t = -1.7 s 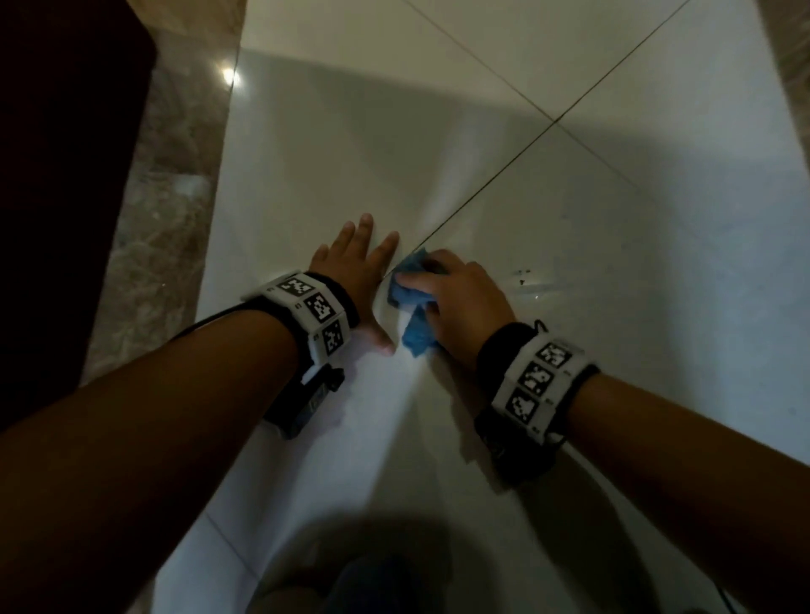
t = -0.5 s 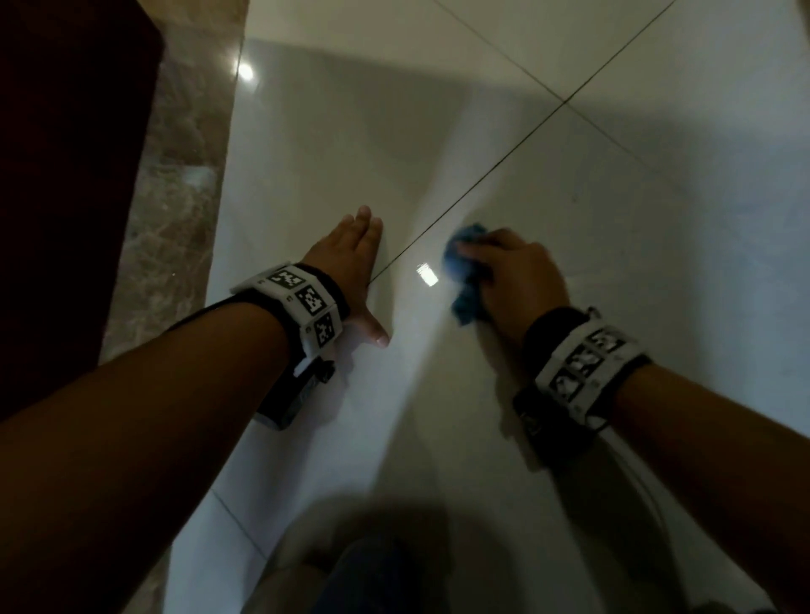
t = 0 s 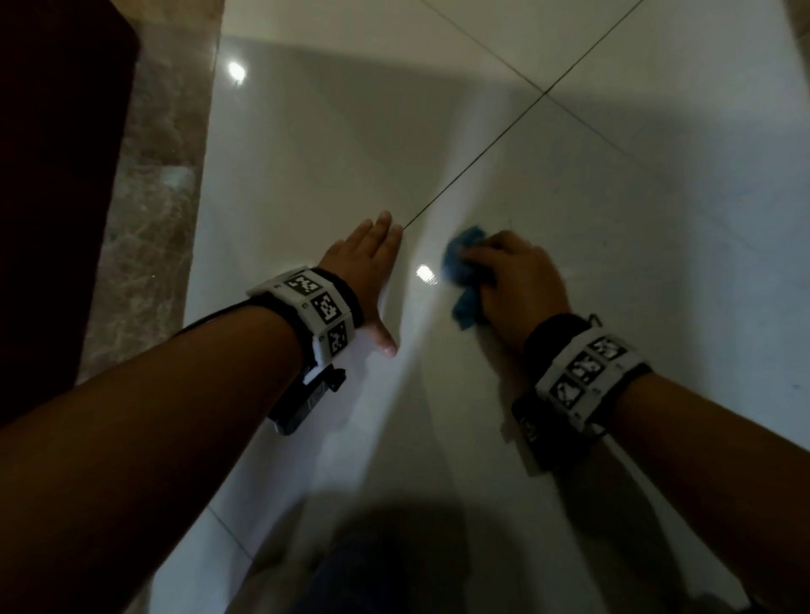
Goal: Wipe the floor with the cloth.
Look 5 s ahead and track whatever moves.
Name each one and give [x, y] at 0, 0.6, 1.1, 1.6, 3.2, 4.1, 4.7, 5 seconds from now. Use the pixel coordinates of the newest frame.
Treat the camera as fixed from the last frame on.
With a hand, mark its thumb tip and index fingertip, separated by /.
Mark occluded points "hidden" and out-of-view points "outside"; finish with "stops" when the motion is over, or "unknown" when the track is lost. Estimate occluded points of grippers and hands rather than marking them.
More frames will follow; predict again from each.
blue cloth: [467, 273] [514, 266] [525, 252] [525, 207] [551, 220] [574, 234] [577, 230] [560, 212]
left hand: [394, 351]/[396, 222] [443, 362]/[445, 233] [446, 342]/[433, 212] [440, 330]/[424, 203] [466, 357]/[462, 229] stops
right hand: [481, 279]/[460, 247] [526, 263]/[508, 239] [528, 243]/[515, 221] [536, 186]/[536, 170] [563, 214]/[543, 188] [613, 225]/[576, 208] [602, 234]/[571, 196] [571, 226]/[546, 198]

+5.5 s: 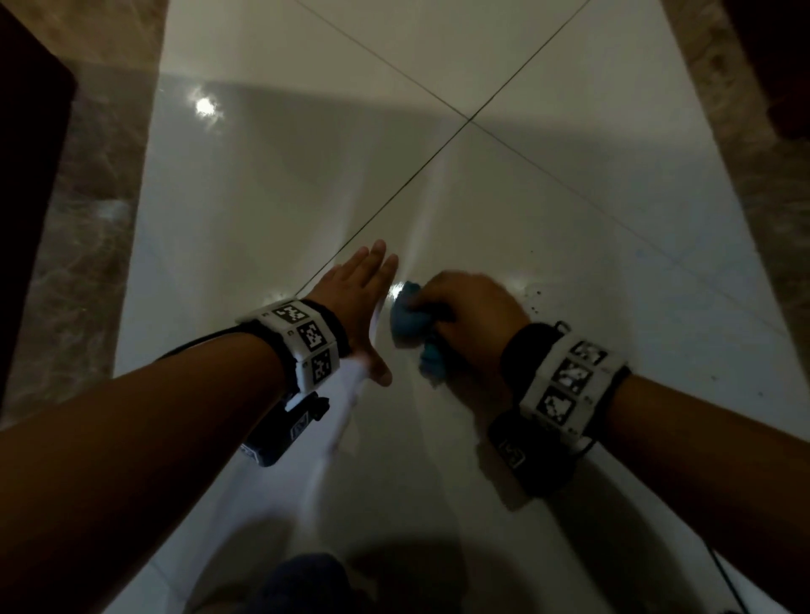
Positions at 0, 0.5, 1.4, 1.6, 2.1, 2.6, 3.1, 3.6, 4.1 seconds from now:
blue cloth: [419, 325] [411, 362] [439, 324] [379, 402] [459, 339] [501, 337] [497, 361] [520, 330] [549, 310]
left hand: [393, 378]/[394, 253] [394, 379]/[389, 254] [369, 385]/[376, 263] [356, 378]/[357, 260] [433, 391]/[432, 266] [439, 393]/[438, 270] [441, 396]/[442, 273] [463, 399]/[472, 272] [463, 398]/[476, 278]
right hand: [428, 313]/[407, 294] [437, 362]/[404, 344] [457, 324]/[425, 302] [398, 415]/[360, 390] [480, 346]/[449, 321] [518, 347]/[487, 327] [528, 365]/[487, 355] [541, 332]/[508, 306] [562, 317]/[531, 295]

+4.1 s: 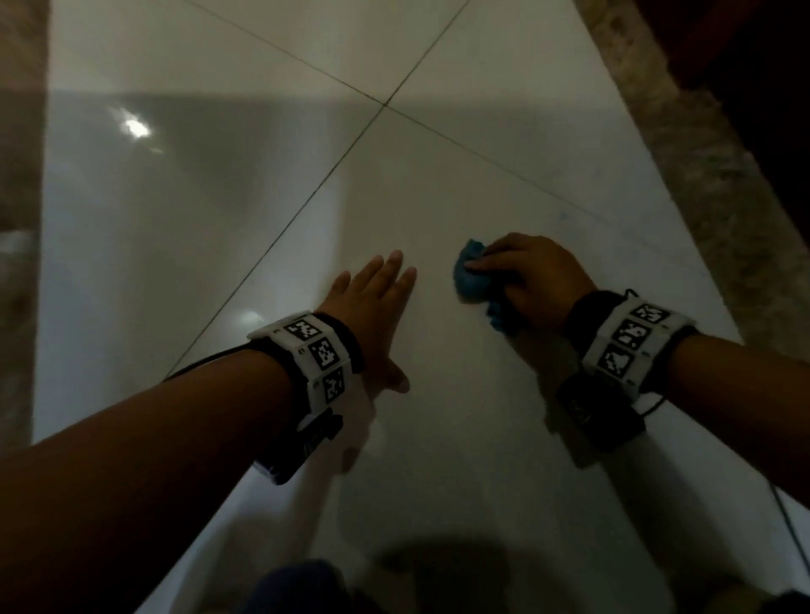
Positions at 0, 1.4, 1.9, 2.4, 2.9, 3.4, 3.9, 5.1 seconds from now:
blue cloth: [482, 282] [438, 237] [416, 276] [447, 306] [467, 325] [485, 258] [484, 243] [498, 244]
left hand: [410, 382]/[408, 262] [400, 354]/[358, 233] [389, 356]/[358, 233] [403, 370]/[385, 245] [440, 364]/[427, 237] unknown
right hand: [495, 288]/[463, 270] [443, 236]/[437, 215] [441, 272]/[402, 255] [453, 312]/[451, 302] [483, 324]/[462, 304] [496, 258]/[473, 233] [487, 250]/[483, 241] [515, 242]/[489, 224]

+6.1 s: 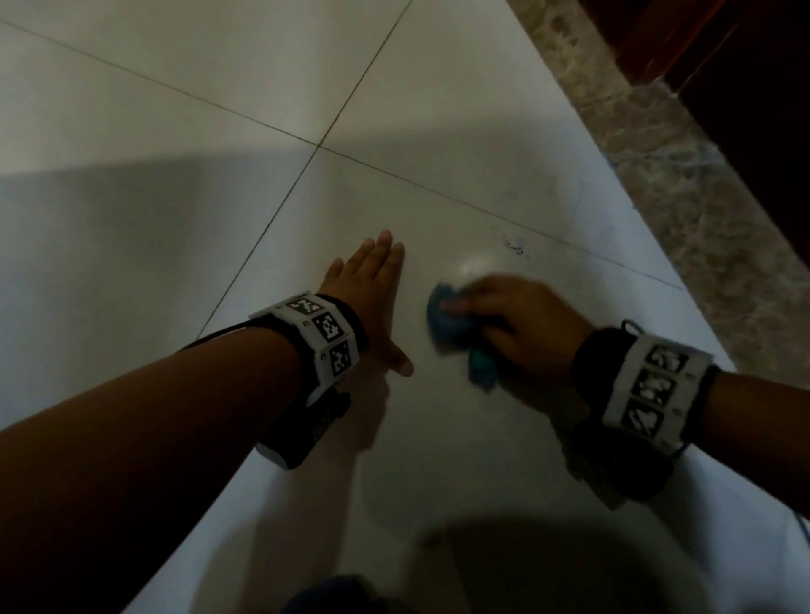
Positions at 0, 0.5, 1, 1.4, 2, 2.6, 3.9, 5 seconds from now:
blue cloth: [458, 330] [481, 330] [490, 332] [568, 288] [625, 322] [595, 322] [570, 264] [540, 216]
left hand: [413, 370]/[399, 239] [412, 370]/[397, 242] [432, 370]/[416, 237] [443, 382]/[441, 250] [446, 380]/[447, 241] [453, 373]/[454, 236] [451, 342]/[427, 219] [452, 343]/[428, 217]
right hand: [472, 329]/[443, 310] [510, 342]/[469, 322] [517, 343]/[478, 326] [601, 290]/[568, 264] [636, 334]/[640, 289] [604, 322]/[599, 299] [566, 265]/[564, 235] [545, 213]/[535, 184]

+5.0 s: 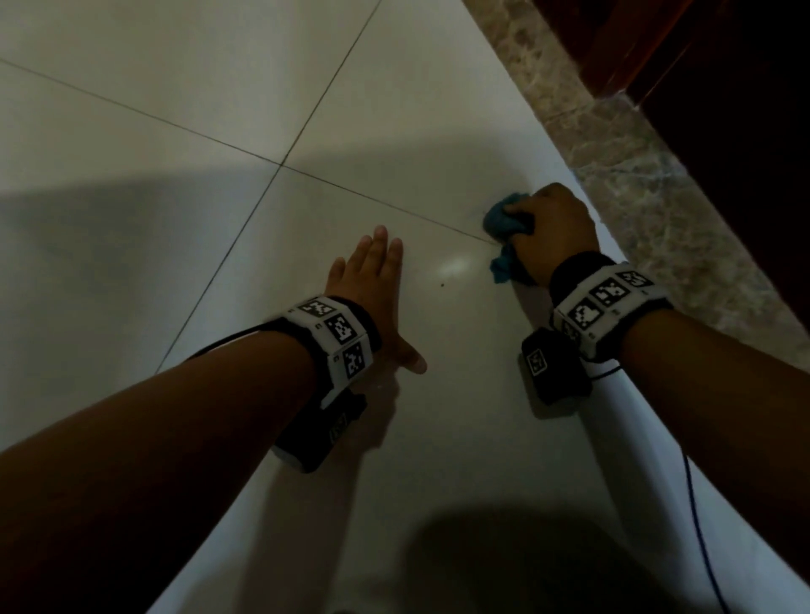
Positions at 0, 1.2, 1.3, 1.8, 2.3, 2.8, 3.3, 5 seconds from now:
blue cloth: [509, 233] [467, 223] [468, 237] [481, 238] [520, 244] [547, 245] [597, 240] [525, 232]
left hand: [426, 366]/[397, 236] [426, 365]/[386, 232] [426, 364]/[384, 233] [427, 365]/[385, 232] [459, 369]/[443, 241] stops
right hand: [514, 230]/[503, 200] [480, 218]/[465, 198] [490, 230]/[470, 211] [497, 230]/[478, 211] [544, 241]/[521, 222] [570, 245]/[549, 226] [606, 237]/[602, 217] [533, 234]/[509, 214]

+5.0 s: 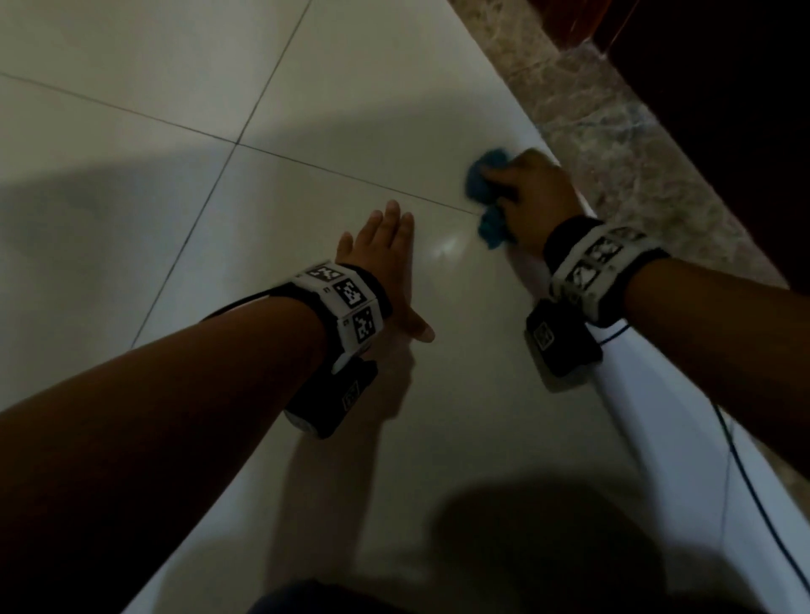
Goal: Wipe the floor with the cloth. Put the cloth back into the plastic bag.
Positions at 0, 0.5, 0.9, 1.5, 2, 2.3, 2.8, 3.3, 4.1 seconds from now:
blue cloth: [490, 194] [476, 235] [537, 213] [551, 281] [475, 319] [433, 247] [427, 304] hidden hidden
left hand: [431, 336]/[406, 210] [431, 337]/[405, 210] [436, 355]/[413, 234] [431, 367]/[412, 235] [433, 327]/[415, 234] [406, 248]/[397, 167] [391, 274]/[377, 254] unknown
right hand: [497, 195]/[472, 176] [489, 238]/[465, 219] [541, 218]/[526, 199] [564, 290]/[540, 261] [487, 318]/[464, 284] [439, 237]/[429, 200] [438, 308]/[407, 245] unknown

